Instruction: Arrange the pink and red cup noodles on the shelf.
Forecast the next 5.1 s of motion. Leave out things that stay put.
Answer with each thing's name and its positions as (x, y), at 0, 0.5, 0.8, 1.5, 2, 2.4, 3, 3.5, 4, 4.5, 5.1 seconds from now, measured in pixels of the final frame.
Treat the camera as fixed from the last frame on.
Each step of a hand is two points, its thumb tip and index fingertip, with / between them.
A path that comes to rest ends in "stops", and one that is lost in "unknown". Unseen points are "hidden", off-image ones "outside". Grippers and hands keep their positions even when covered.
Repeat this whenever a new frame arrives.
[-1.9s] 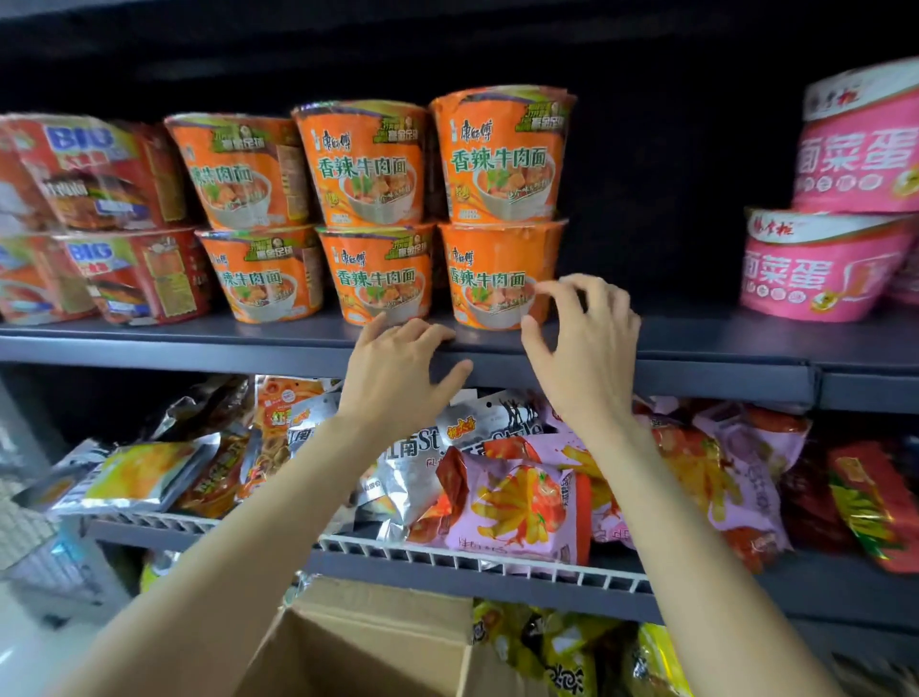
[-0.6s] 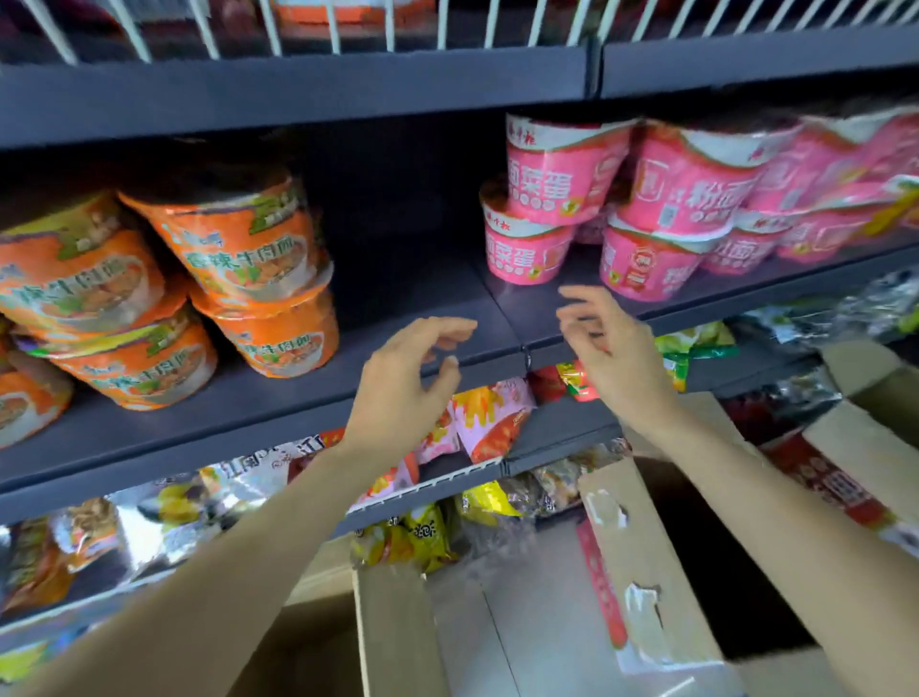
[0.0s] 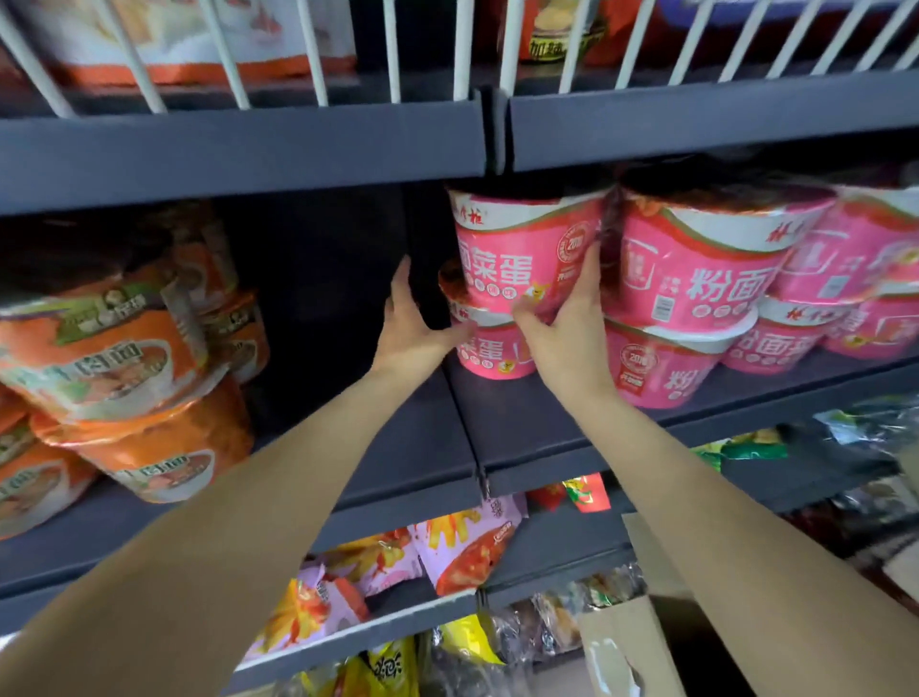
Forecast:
pink cup noodles: (526, 244) (493, 229) (463, 209) (479, 200) (474, 199) (463, 185) (449, 169) (418, 174) stops
pink cup noodles: (495, 338) (491, 341) (475, 332) (481, 310) (481, 313) (490, 312) (485, 314) (542, 288) stops
pink cup noodles: (711, 251) (711, 251) (711, 251) (711, 251) (711, 251) (711, 251) (711, 251) (694, 243) (644, 240) (571, 252) (507, 286)
pink cup noodles: (668, 356) (668, 356) (668, 356) (668, 356) (668, 356) (668, 356) (668, 356) (674, 365) (633, 368) (572, 379) (542, 407)
left hand: (482, 322)/(406, 255) (488, 331)/(422, 278) (449, 289)/(393, 261) (459, 269)/(419, 257) (472, 276)/(423, 238) (494, 305)/(436, 256) (479, 301)/(427, 270) (686, 369)/(605, 291) (650, 387)/(561, 295) (583, 391)/(491, 312) (570, 410)/(424, 354)
right hand: (509, 304)/(590, 238) (518, 292)/(569, 253) (519, 267)/(543, 242) (492, 295)/(533, 241) (500, 281)/(528, 221) (468, 260)/(555, 194) (452, 265)/(546, 192) (741, 332)/(771, 295) (657, 360)/(711, 285) (609, 361)/(630, 309) (588, 377)/(592, 339)

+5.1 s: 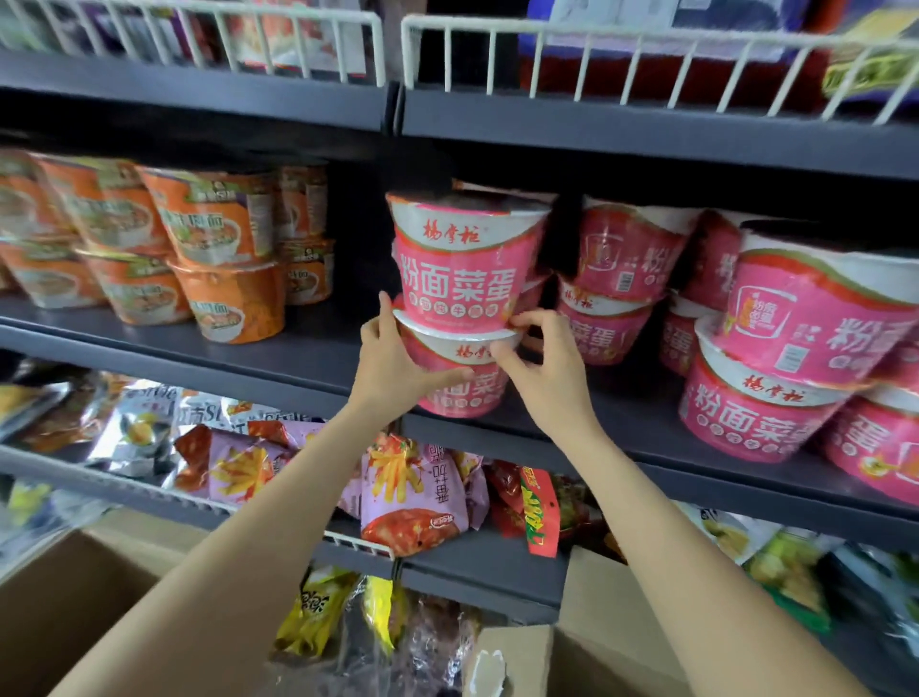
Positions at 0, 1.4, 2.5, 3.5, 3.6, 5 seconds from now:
pink cup noodles: (464, 262) (472, 264) (483, 261) stops
pink cup noodles: (459, 368) (466, 366) (478, 360) (470, 356) stops
pink cup noodles: (603, 319) (603, 319) (603, 319) (593, 333) (593, 334) (609, 338)
left hand: (473, 372)/(381, 288) (477, 358)/(392, 282) (479, 345)/(419, 282) (548, 394)/(562, 349) (586, 390)/(575, 333) (575, 352)/(593, 289)
right hand: (488, 343)/(510, 319) (496, 348)/(525, 298) (521, 311)/(561, 256) (634, 311)/(618, 301) (622, 325)/(609, 315) (658, 248)/(673, 192)

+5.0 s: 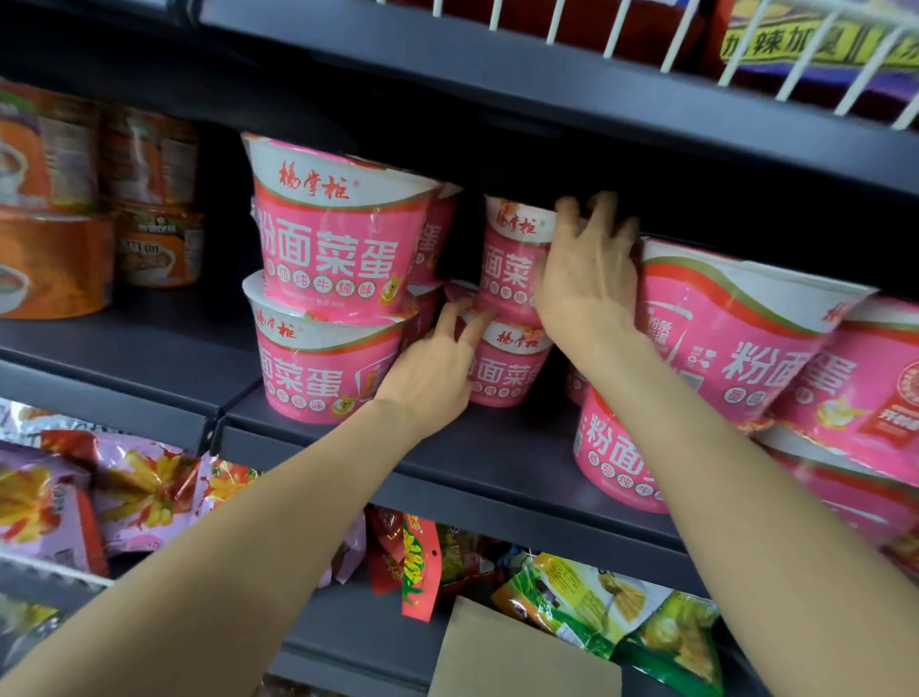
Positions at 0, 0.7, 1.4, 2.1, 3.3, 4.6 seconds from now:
pink cup noodles: (503, 356) (500, 359) (494, 354) (488, 340) (493, 340) hidden
pink cup noodles: (732, 333) (732, 333) (732, 333) (732, 333) (732, 333) (568, 296)
pink cup noodles: (639, 453) (639, 453) (639, 453) (639, 453) (639, 453) (534, 437)
left hand: (461, 368)/(486, 297) (466, 391)/(480, 303) (463, 411)/(461, 315) (455, 404)/(452, 320) (453, 402)/(445, 324) (552, 403)/(473, 315)
right hand: (557, 256)/(575, 195) (488, 280)/(597, 208) (515, 357)/(514, 306) (494, 339)/(509, 309) (501, 350)/(533, 269) (575, 388)/(612, 339)

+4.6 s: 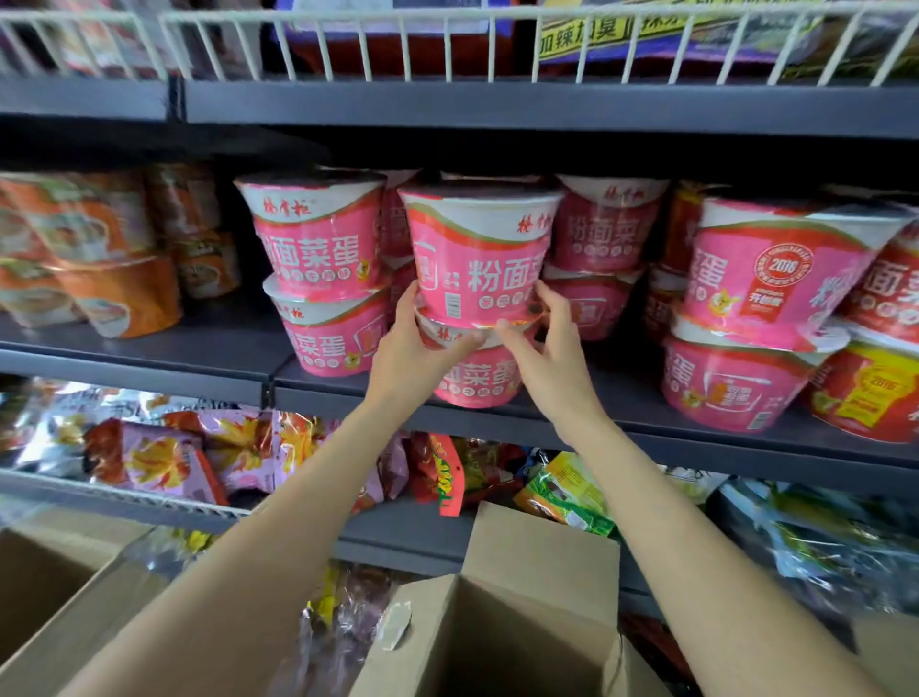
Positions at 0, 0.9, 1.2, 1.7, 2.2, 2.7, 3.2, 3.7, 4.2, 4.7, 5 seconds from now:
pink cup noodles: (480, 251) (460, 242) (461, 242) (452, 243) stops
pink cup noodles: (478, 359) (455, 344) stops
pink cup noodles: (592, 299) (592, 299) (592, 299) (592, 299) (579, 296) (575, 311) (580, 302) (574, 299) (579, 302) stops
left hand: (483, 332)/(425, 277) (453, 262)/(424, 231) (435, 279)/(414, 242) (520, 406)/(518, 381) (561, 411)/(551, 369) (562, 388)/(547, 335) (568, 356)/(564, 293) (563, 355)/(562, 316) (564, 370)/(560, 333) (562, 370)/(561, 326) (569, 352)/(573, 304)
right hand: (493, 318)/(529, 276) (468, 303)/(506, 237) (476, 295)/(521, 231) (579, 363)/(560, 334) (574, 295)/(574, 300) (602, 302)/(614, 272) (602, 304)/(615, 278) (602, 249)/(602, 220) (625, 190)/(620, 174) (604, 210)/(595, 176) (574, 234)/(648, 210)

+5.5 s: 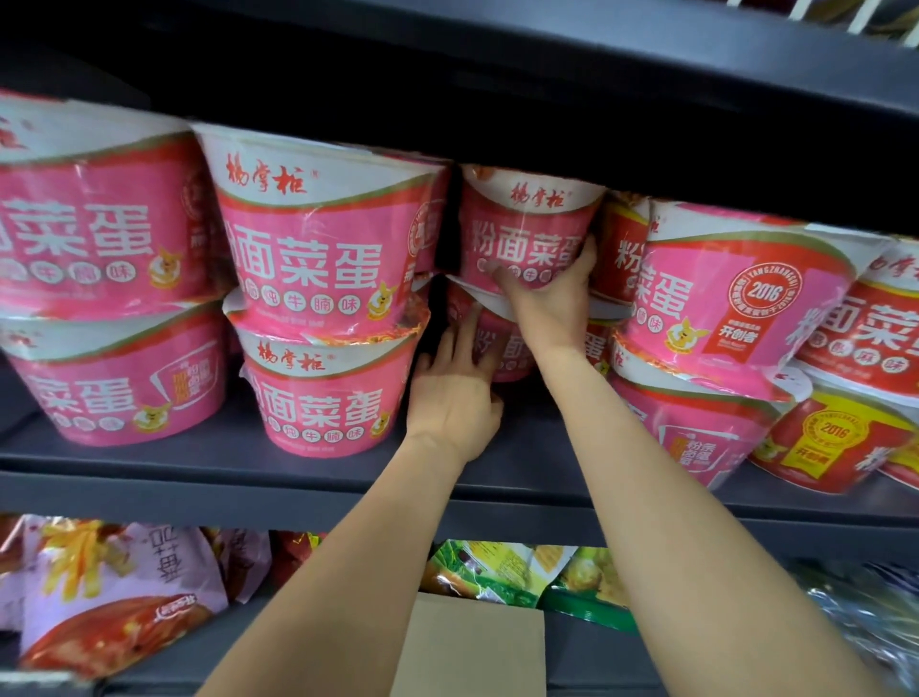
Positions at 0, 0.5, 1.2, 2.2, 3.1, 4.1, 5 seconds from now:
pink cup noodles: (526, 230) (524, 230) (523, 231) (528, 231) (607, 196) hidden hidden
pink cup noodles: (495, 331) (500, 327) (499, 324) (493, 325) (578, 319) hidden hidden
pink cup noodles: (740, 295) (740, 295) (740, 295) (740, 295) (740, 295) (556, 262) (537, 258)
pink cup noodles: (692, 420) (692, 420) (692, 420) (692, 420) (692, 420) (526, 407) (525, 405)
left hand: (492, 388)/(493, 326) (487, 390)/(489, 322) (485, 386)/(477, 307) (480, 387)/(480, 315) (723, 447)/(656, 375) (539, 416)/(495, 317) (511, 351)/(469, 248)
right hand: (488, 266)/(582, 238) (526, 317)/(566, 281) (502, 317)/(557, 292) (510, 300)/(533, 245) (842, 401)/(822, 372) (595, 339)/(605, 317) (563, 317)/(609, 251)

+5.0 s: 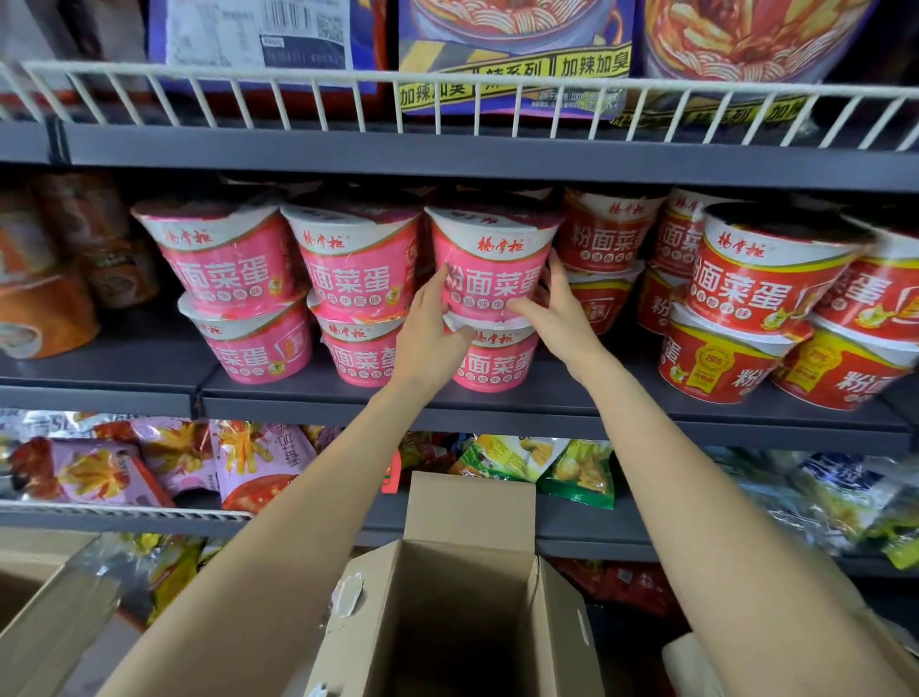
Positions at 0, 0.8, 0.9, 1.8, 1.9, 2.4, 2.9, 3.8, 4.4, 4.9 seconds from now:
red cup noodles: (606, 227) (606, 227) (606, 227) (606, 227) (606, 227) (595, 227) (603, 226) (594, 234) (594, 249) (614, 259)
red cup noodles: (600, 297) (600, 297) (600, 297) (600, 297) (600, 297) (593, 293) (608, 306) (605, 323) (611, 342) (624, 345)
left hand: (469, 323)/(443, 261) (458, 375)/(459, 305) (452, 371)/(459, 302) (547, 401)/(559, 351) (573, 380)/(581, 330) (600, 307)/(587, 261) (584, 310)/(588, 271) (587, 304)/(593, 295) (600, 322)/(599, 307) (615, 295)/(595, 265)
right hand: (505, 298)/(543, 247) (505, 321)/(531, 282) (504, 318)/(529, 286) (623, 383)/(639, 355) (627, 371)/(642, 340) (608, 300)/(642, 260) (632, 352)/(642, 288) (634, 349)/(637, 290) (646, 246)/(652, 206) (700, 242)/(694, 217)

